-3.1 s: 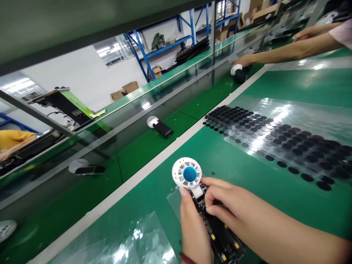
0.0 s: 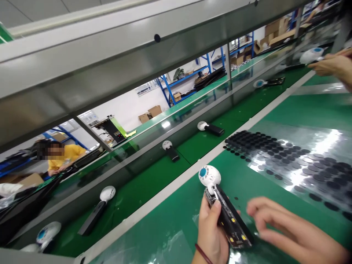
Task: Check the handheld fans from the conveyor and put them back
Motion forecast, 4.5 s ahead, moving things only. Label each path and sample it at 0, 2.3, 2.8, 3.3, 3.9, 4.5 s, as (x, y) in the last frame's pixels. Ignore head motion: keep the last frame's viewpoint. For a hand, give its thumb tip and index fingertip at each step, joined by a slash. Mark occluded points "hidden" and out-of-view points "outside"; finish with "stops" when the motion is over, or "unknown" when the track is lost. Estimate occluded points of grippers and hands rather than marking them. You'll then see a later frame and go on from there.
handheld fan with white head and black handle: (221, 204) (125, 190) stops
handheld fan with white head and black handle: (98, 210) (140, 179) (140, 180) (195, 170) (216, 191) (216, 192)
left hand: (218, 199)/(213, 189) (137, 185)/(136, 181) (141, 178)/(139, 189) (198, 172)/(200, 174) (230, 199)/(205, 185) (228, 197)/(206, 185)

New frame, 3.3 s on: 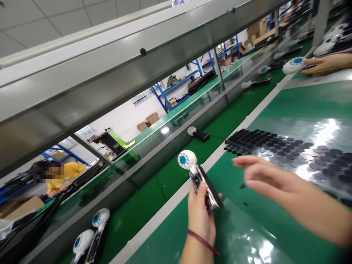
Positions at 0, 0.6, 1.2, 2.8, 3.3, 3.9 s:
handheld fan with white head and black handle: (198, 178) (222, 189) (222, 188) (206, 132) stops
handheld fan with white head and black handle: (98, 233) (98, 233) (98, 233) hidden (146, 191) (216, 192)
left hand: (201, 179)/(203, 181) (239, 206)/(211, 192) (237, 203)/(212, 191) unknown
right hand: (243, 179)/(248, 187) (230, 195)/(234, 202) (232, 198)/(233, 201) unknown

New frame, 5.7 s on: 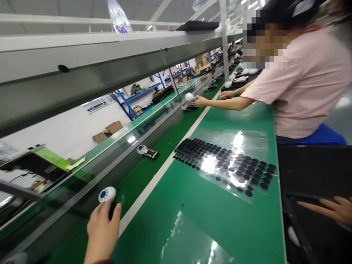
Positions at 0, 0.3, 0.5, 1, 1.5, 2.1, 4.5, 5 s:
handheld fan with white head and black handle: (108, 201) (108, 201) (108, 206) (147, 193) (158, 194) (160, 194) (104, 183) (104, 183)
handheld fan with white head and black handle: outside outside outside outside outside outside (129, 217) (150, 216)
left hand: (114, 204)/(112, 200) (94, 223)/(89, 224) (110, 207)/(108, 209) (154, 195)/(159, 191) (159, 203)/(164, 196) (159, 203)/(162, 199) (130, 209)/(145, 207) (150, 212)/(166, 209)

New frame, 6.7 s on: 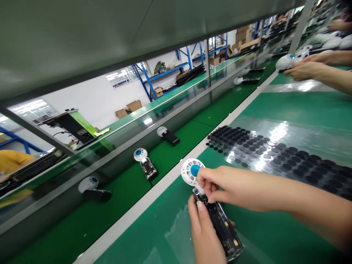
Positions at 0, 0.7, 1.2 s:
right hand: (213, 195)/(208, 195) (214, 199)/(208, 197) (213, 198)/(213, 200)

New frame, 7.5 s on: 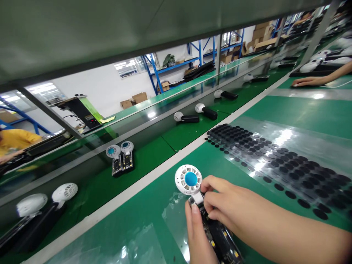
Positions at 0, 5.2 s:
handheld fan with white head and black handle: (205, 213) (304, 161)
handheld fan with white head and black handle: (115, 160) (207, 157)

